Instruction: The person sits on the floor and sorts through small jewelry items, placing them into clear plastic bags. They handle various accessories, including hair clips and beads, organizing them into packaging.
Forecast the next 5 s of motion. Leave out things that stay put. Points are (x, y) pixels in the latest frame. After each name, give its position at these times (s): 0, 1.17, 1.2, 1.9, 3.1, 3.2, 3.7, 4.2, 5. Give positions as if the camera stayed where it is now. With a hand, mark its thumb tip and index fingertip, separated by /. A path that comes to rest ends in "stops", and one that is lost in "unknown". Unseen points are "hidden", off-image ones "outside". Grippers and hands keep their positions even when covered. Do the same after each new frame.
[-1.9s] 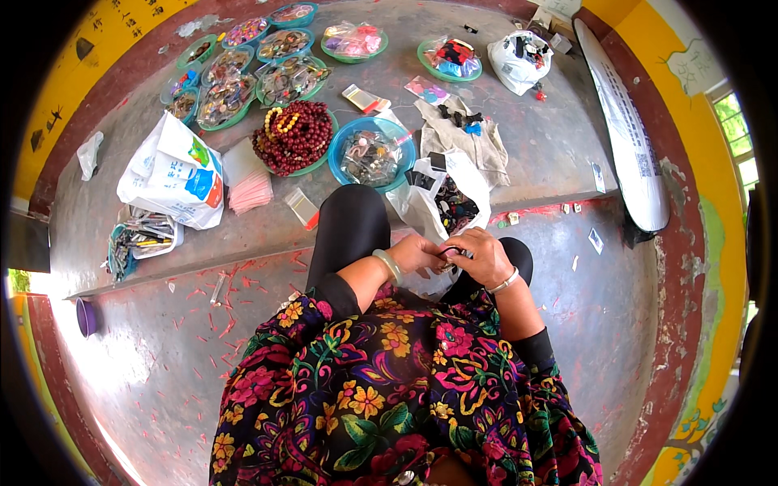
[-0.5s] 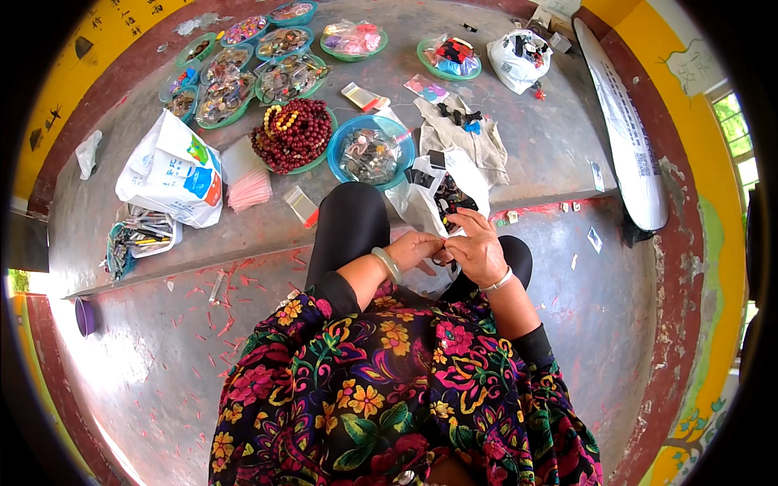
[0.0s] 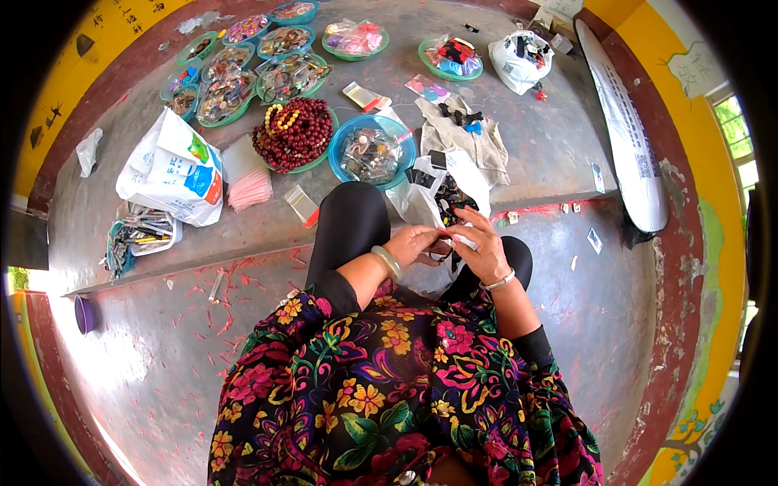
black cord bracelet: (439, 253) (434, 251) (434, 251) (435, 252) (434, 247) (434, 247) (434, 251) (436, 254) (425, 174)
small clear plastic bag: (439, 250) (437, 247) (437, 246) (437, 247) (437, 241) (437, 241) (437, 244) (437, 245) (425, 165)
left hand: (437, 230)/(449, 238) (436, 228)/(448, 234) (435, 227)/(447, 233) (437, 230)/(449, 236) (428, 222)/(441, 230) (429, 222)/(441, 229) (435, 233)/(441, 233) (433, 232)/(441, 233) (415, 155)/(424, 157)
right hand: (456, 243)/(452, 233) (446, 254)/(441, 240) (447, 253)/(443, 238) (449, 250)/(447, 242) (447, 237)/(447, 234) (448, 236)/(447, 234) (450, 237)/(449, 235) (452, 240)/(451, 239) (394, 248)/(391, 228)

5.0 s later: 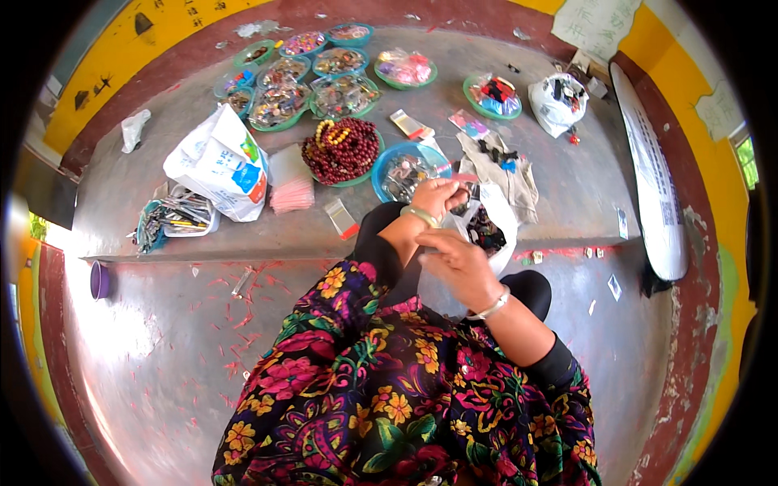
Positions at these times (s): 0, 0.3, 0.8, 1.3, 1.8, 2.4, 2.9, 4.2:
black cord bracelet: (459, 202) (434, 182) (438, 180) (439, 180) (439, 181) (441, 185) (443, 186) (445, 194)
small clear plastic bag: (461, 193) (433, 173) (436, 172) (437, 172) (439, 173) (441, 176) (443, 178) (447, 184)
left hand: (453, 183)/(460, 186) (424, 162)/(429, 163) (427, 163)/(432, 162) (427, 163)/(432, 162) (431, 165)/(436, 165) (433, 167)/(439, 167) (435, 169)/(441, 170) (442, 174)/(449, 176)
right hand: (426, 260)/(425, 242) (382, 250)/(393, 240) (360, 303)/(368, 295) (367, 298)/(371, 287) (365, 290)/(371, 282) (365, 299)/(370, 287) (368, 300)/(375, 286) (389, 249)/(396, 255)

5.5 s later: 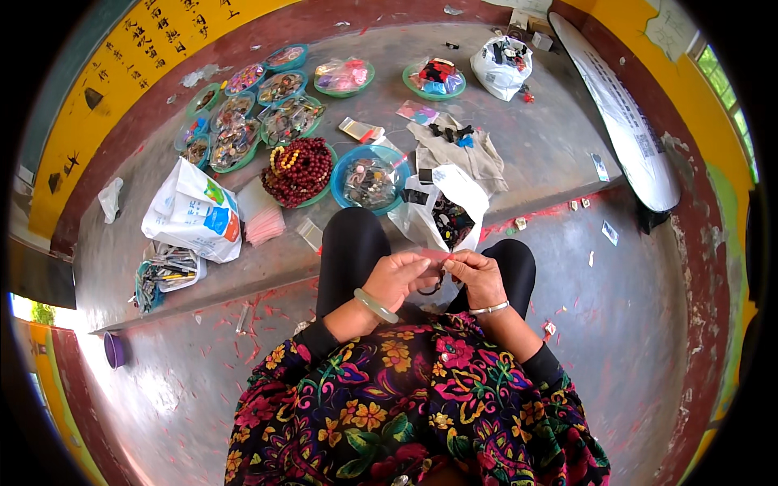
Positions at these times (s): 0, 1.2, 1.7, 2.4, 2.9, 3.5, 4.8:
small clear plastic bag: (432, 273) (431, 282) (430, 284) (432, 284) (432, 284) (426, 280) (424, 287)
left hand: (423, 261)/(435, 260) (430, 278)/(435, 270) unknown
right hand: (449, 263)/(447, 263) (442, 270)/(438, 264) (440, 272)/(440, 269) (446, 268)/(445, 267) (446, 268)/(446, 267) (468, 258)/(466, 257) (574, 318)/(579, 314)

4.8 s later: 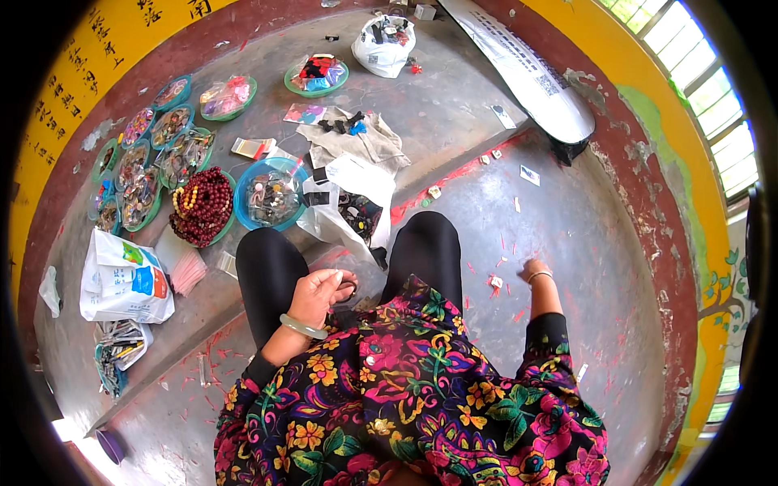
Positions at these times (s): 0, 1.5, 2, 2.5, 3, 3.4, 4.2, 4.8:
right hand: (514, 264)/(519, 259) (352, 278)/(347, 272) (360, 278)/(353, 274) (361, 275)/(354, 275) (358, 268)/(351, 261) (356, 270)/(357, 272) (351, 278)/(357, 280) (364, 259)/(363, 266)

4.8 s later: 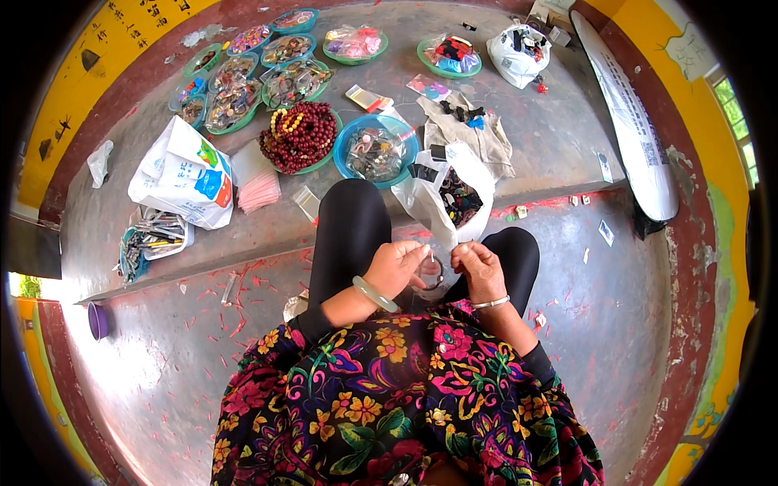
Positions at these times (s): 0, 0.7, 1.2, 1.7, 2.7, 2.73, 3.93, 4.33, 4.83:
black cord bracelet: (429, 275) (432, 281) (435, 273) (438, 272) (354, 147) (357, 151) hidden hidden hidden
small clear plastic bag: (429, 271) (432, 280) (435, 272) (438, 272) (351, 144) (353, 148) hidden hidden hidden
stack of clear bags with red edge: (306, 203) (306, 203) (306, 203) (306, 203) hidden hidden (316, 202) (308, 197) (438, 246)
left hand: (427, 248)/(434, 256) (435, 267)/(439, 268) (429, 257)/(434, 260) (432, 257)/(437, 263) (339, 149)/(342, 149) (343, 151)/(345, 152) (314, 209)/(308, 208) (314, 205)/(313, 200) (435, 259)/(438, 252)
right hand: (460, 249)/(456, 257) (450, 261)/(448, 267) (455, 253)/(455, 265) (457, 257)/(459, 265) (456, 249)/(451, 261) (456, 249)/(451, 261) (446, 259)/(443, 270) (443, 259)/(441, 270) (463, 245)/(454, 250)

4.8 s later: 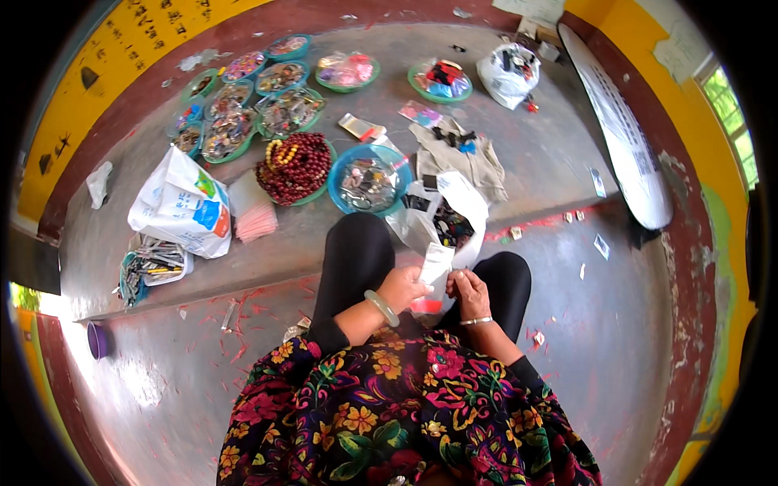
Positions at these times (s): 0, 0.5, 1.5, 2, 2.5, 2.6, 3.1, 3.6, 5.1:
stack of clear bags with red edge: (433, 276) (434, 286) (430, 288) (429, 293) (430, 297) (430, 297) (430, 293) (278, 237) (307, 238)
small clear plastic bag: hidden hidden hidden hidden (443, 290) (445, 290) (455, 289) (461, 282) (434, 276)
left hand: (429, 289)/(432, 282) (431, 298)/(432, 292) (433, 291)/(438, 288) (432, 294)/(437, 290) (432, 305)/(441, 291) (432, 307)/(441, 293) (428, 306)/(435, 297) (289, 243)/(286, 236) (428, 269)/(429, 272)
right hand: (457, 274)/(449, 279) (447, 279)/(450, 287) (448, 279)/(449, 284) (446, 285)/(451, 281) (455, 280)/(455, 278) (458, 278)/(457, 277) (478, 266)/(477, 267) (476, 266)/(473, 268) (452, 280)/(442, 274)

